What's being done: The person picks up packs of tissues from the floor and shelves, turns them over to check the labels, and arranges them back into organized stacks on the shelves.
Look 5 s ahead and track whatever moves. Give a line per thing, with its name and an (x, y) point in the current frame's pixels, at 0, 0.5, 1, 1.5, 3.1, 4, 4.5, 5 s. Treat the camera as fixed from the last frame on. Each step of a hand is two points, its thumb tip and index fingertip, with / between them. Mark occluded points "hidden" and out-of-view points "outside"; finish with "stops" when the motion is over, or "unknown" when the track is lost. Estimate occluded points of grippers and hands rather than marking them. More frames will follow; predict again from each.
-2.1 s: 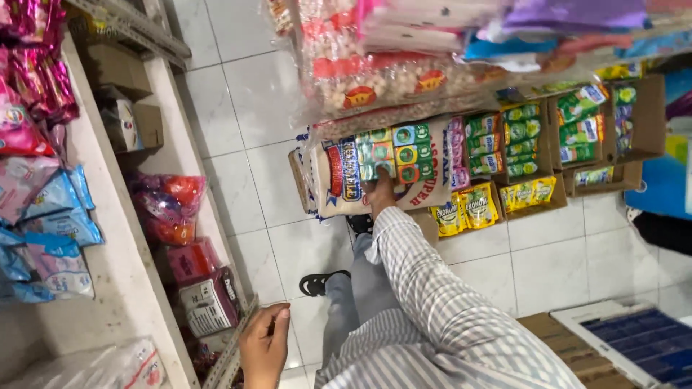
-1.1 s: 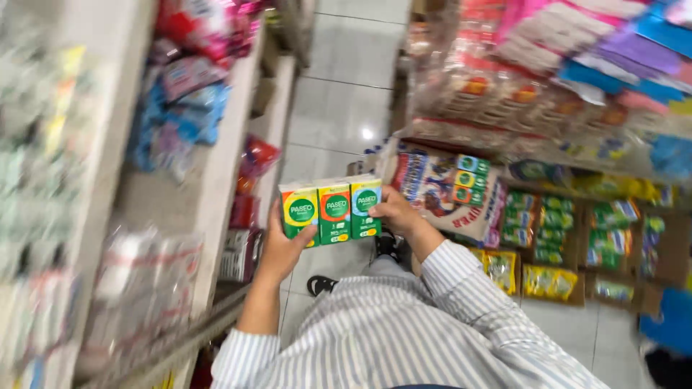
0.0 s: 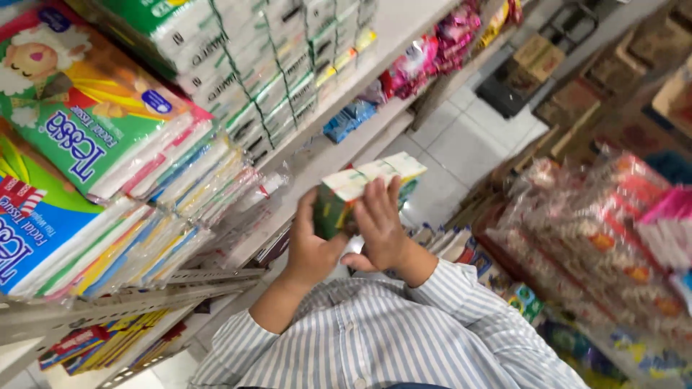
green Paseo tissue multipack: (368, 190) (364, 178) (361, 182) (334, 216) hidden hidden hidden hidden
green Paseo tissue multipack: (523, 301) (523, 301) (523, 301) (523, 301) (523, 301) (523, 301) (523, 301) (537, 340)
left hand: (352, 223)/(323, 184) (360, 208)/(370, 183) (365, 229)/(371, 220) (309, 262)/(260, 222) (202, 340)/(195, 298) (431, 277)/(434, 277) (479, 279)/(479, 286) (486, 296)/(485, 302)
right hand: (351, 251)/(367, 191) (449, 151)/(389, 142) (424, 169)/(373, 139) (387, 216)/(372, 152) unknown

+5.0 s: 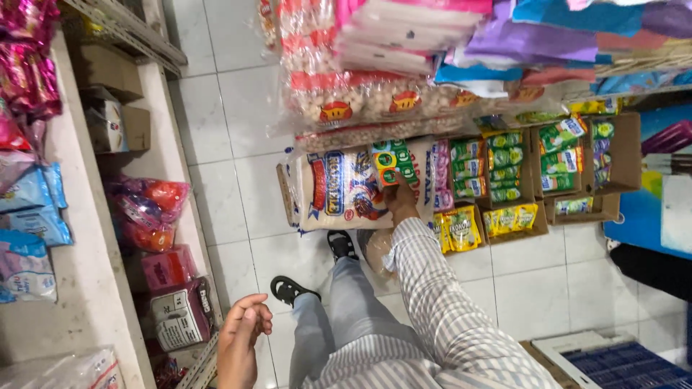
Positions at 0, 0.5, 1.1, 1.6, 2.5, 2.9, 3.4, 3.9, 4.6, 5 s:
green Paseo tissue multipack: (394, 163) (327, 220) outside outside outside outside outside hidden hidden hidden
left hand: (250, 307)/(265, 297) (226, 317)/(235, 302) outside outside outside outside outside unknown
right hand: (399, 165)/(393, 159) (344, 217)/(340, 210) outside outside outside outside unknown

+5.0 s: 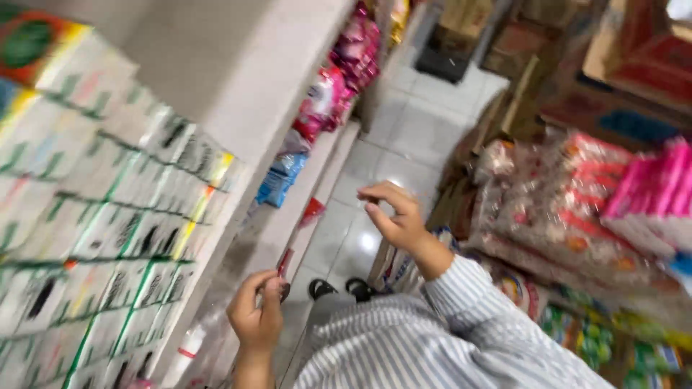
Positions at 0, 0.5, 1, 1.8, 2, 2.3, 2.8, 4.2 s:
left hand: (272, 275)/(273, 271) (311, 209)/(311, 205) (379, 153)/(378, 148) (677, 168)/(678, 170) outside outside outside outside
right hand: (369, 201)/(363, 190) (403, 180)/(400, 163) (462, 129)/(464, 110) outside outside outside outside outside

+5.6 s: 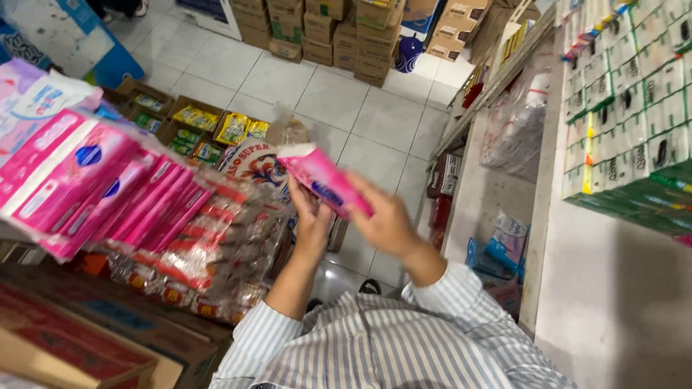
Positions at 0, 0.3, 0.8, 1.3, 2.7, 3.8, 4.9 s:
pink Paseo tissue pack: (324, 182) (338, 142) (375, 148) (565, 221) hidden hidden hidden
pink Paseo tissue pack: (67, 170) (67, 170) (67, 170) (67, 170) (67, 170) (67, 170) (199, 188)
left hand: (324, 205)/(301, 169) (298, 191)/(339, 147) (331, 158)/(368, 141) (485, 210)/(504, 160) (471, 189)/(473, 175) (311, 167)/(319, 179) (157, 249)/(122, 242)
right hand: (347, 210)/(342, 173) (327, 237)/(321, 172) (367, 195)/(392, 132) (516, 215)/(601, 179) outside (433, 140)/(424, 118) (221, 163)/(218, 141)

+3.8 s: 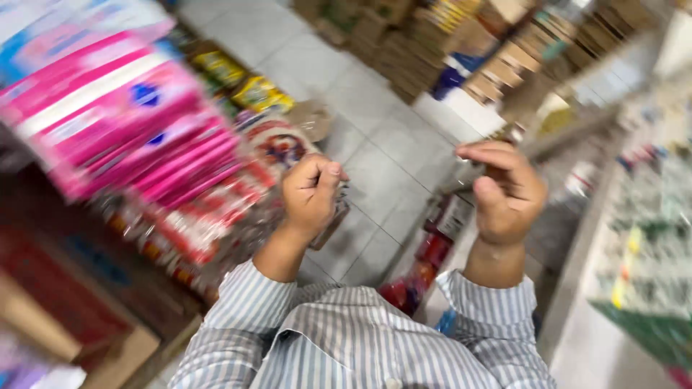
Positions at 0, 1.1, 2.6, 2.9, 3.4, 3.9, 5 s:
pink Paseo tissue pack: (99, 103) (174, 162) (489, 203) (461, 214) (465, 225) (471, 224) outside
left hand: (337, 165)/(340, 179) (154, 211)/(119, 196) (427, 239)/(427, 237) (415, 256)/(417, 242) (414, 230)/(420, 210) (417, 209)/(429, 191) (482, 258)/(484, 265)
right hand: (482, 180)/(475, 153) (246, 136)/(248, 112) (451, 316)/(479, 238) (439, 253)/(482, 190) (483, 268)/(533, 216) (470, 252)/(533, 225) outside

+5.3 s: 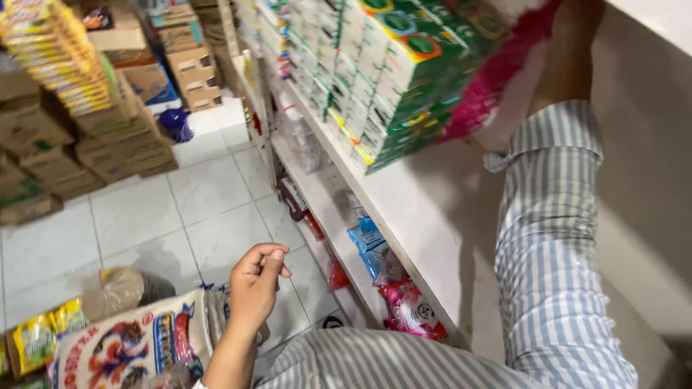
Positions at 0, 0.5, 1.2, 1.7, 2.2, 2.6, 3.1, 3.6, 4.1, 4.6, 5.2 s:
pink Paseo tissue pack: outside outside outside outside outside outside outside (108, 374) (132, 349) (122, 388) outside
left hand: (278, 251)/(286, 249) (277, 247)/(283, 245) (254, 257)/(261, 255) (129, 347)/(149, 346) outside outside outside outside/(89, 374) (127, 377)/(124, 355) outside outside/(129, 373)
right hand: (595, 1)/outside outside unknown

